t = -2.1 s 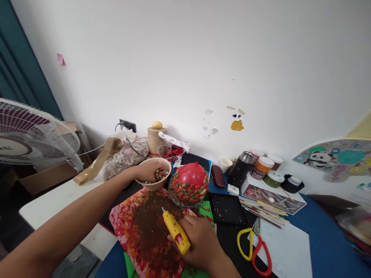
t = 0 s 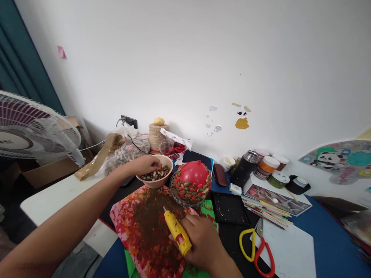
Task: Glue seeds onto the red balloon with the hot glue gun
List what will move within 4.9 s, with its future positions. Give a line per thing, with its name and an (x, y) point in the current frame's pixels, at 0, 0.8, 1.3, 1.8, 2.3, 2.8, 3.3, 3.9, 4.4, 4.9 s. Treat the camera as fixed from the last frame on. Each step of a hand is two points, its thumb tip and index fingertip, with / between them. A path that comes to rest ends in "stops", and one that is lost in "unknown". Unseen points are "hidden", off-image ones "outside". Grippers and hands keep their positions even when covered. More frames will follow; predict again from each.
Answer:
yellow hot glue gun: (177, 232) (176, 233) (175, 233) (175, 233) (190, 218) (204, 206) (229, 198) (215, 202) (212, 204) (211, 204)
small pale seed: hidden hidden hidden hidden (170, 164) (173, 167) (195, 170) (188, 174) (190, 178) (192, 180)
left hand: (158, 167)/(159, 170) (161, 168)/(160, 170) (162, 169)/(163, 172) (161, 165)/(161, 165) (169, 163)/(171, 159) (174, 165)/(174, 164) (195, 169)/(194, 166) (189, 176)/(186, 173) (190, 180)/(190, 176) (192, 181)/(191, 178)
right hand: (173, 235)/(180, 235) (171, 238)/(180, 235) (170, 241)/(180, 235) (169, 239)/(179, 235) (181, 220)/(182, 226) (193, 207)/(191, 217) (218, 194)/(208, 200) (205, 200)/(198, 208) (203, 202)/(196, 213) (202, 202)/(195, 214)

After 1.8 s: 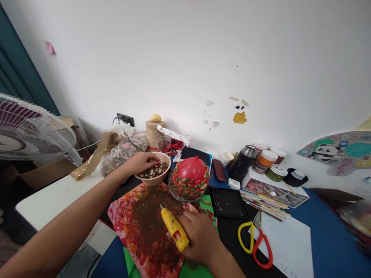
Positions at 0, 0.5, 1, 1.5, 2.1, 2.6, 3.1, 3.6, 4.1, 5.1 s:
yellow hot glue gun: (174, 229) (189, 214) (202, 202) (227, 193) (213, 197) (211, 199) stops
small pale seed: hidden (167, 161) (170, 163) (192, 166) (185, 170) (188, 174) stops
left hand: (159, 162)/(159, 163) (166, 160)/(168, 156) (171, 162)/(171, 161) (192, 165)/(192, 163) (186, 172)/(184, 169) (187, 176)/(187, 172) stops
right hand: (168, 235)/(178, 231) (179, 216)/(180, 222) (191, 203)/(190, 212) (215, 190)/(206, 196) (203, 196)/(196, 204) (201, 197)/(194, 209) (199, 198)/(193, 210) (199, 198)/(194, 212) (199, 198)/(196, 215) (199, 198)/(197, 215)

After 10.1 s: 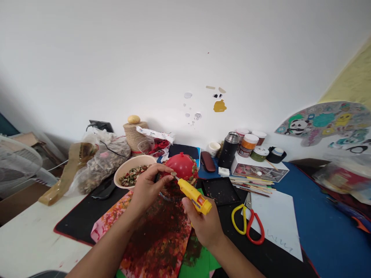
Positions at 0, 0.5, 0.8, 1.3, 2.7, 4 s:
yellow hot glue gun: (194, 196) (192, 197) (197, 195) (201, 194) (194, 200) (189, 203)
small pale seed: (173, 174) (168, 170) (145, 157) (160, 164) (166, 172) hidden
left hand: (172, 175)/(171, 173) (168, 171)/(166, 169) (147, 158)/(144, 156) (157, 165)/(159, 164) (165, 172)/(167, 172) (163, 172)/(168, 172)
right hand: (183, 198)/(186, 213) (181, 199)/(183, 214) (186, 196)/(188, 213) (188, 196)/(189, 211) (182, 201)/(185, 214) (178, 206)/(183, 219)

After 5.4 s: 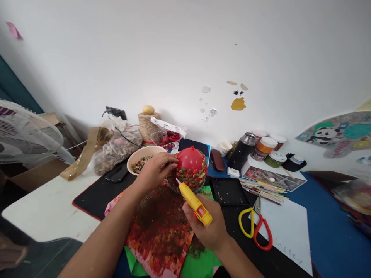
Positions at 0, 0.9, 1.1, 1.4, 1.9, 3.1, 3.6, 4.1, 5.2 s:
yellow hot glue gun: (195, 204) (200, 203) (197, 204) (197, 206) (194, 207) (218, 188) (211, 191) (209, 194) (203, 195)
small pale seed: hidden hidden hidden hidden hidden (199, 188) (193, 192) (192, 195) (190, 194)
left hand: (176, 164)/(178, 164) (143, 172)/(145, 169) (148, 162)/(150, 163) (148, 165)/(149, 169) (149, 168)/(149, 171) (199, 188)/(195, 186) (196, 196)/(193, 190) (184, 201)/(183, 197) (192, 200)/(192, 194)
right hand: (185, 205)/(186, 214) (189, 203)/(188, 209) (186, 205)/(187, 210) (186, 206)/(187, 212) (183, 207)/(184, 213) (204, 187)/(199, 193) (196, 190)/(194, 191) (196, 192)/(194, 196) (192, 194)/(190, 196)

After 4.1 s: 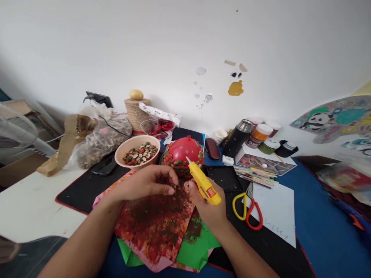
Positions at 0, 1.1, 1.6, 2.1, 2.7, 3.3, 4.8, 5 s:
yellow hot glue gun: (205, 184) (199, 184) (208, 180) (215, 177) (221, 175) (205, 185) (199, 188) (200, 188)
small pale seed: (187, 185) (185, 185) (184, 184) (185, 189) (184, 220) (166, 156) (177, 165) (177, 166)
left hand: (178, 192)/(178, 188) (187, 190)/(187, 185) (185, 184)/(184, 180) (186, 192)/(188, 188) (188, 226)/(192, 225) (167, 157)/(165, 152) (177, 165)/(174, 164) (178, 166)/(173, 165)
right hand: (191, 182)/(189, 186) (187, 184)/(185, 187) (193, 179)/(191, 186) (210, 177)/(190, 174) (218, 172)/(198, 172) (192, 188)/(185, 188) (187, 188)/(187, 202) (187, 189)/(187, 202)

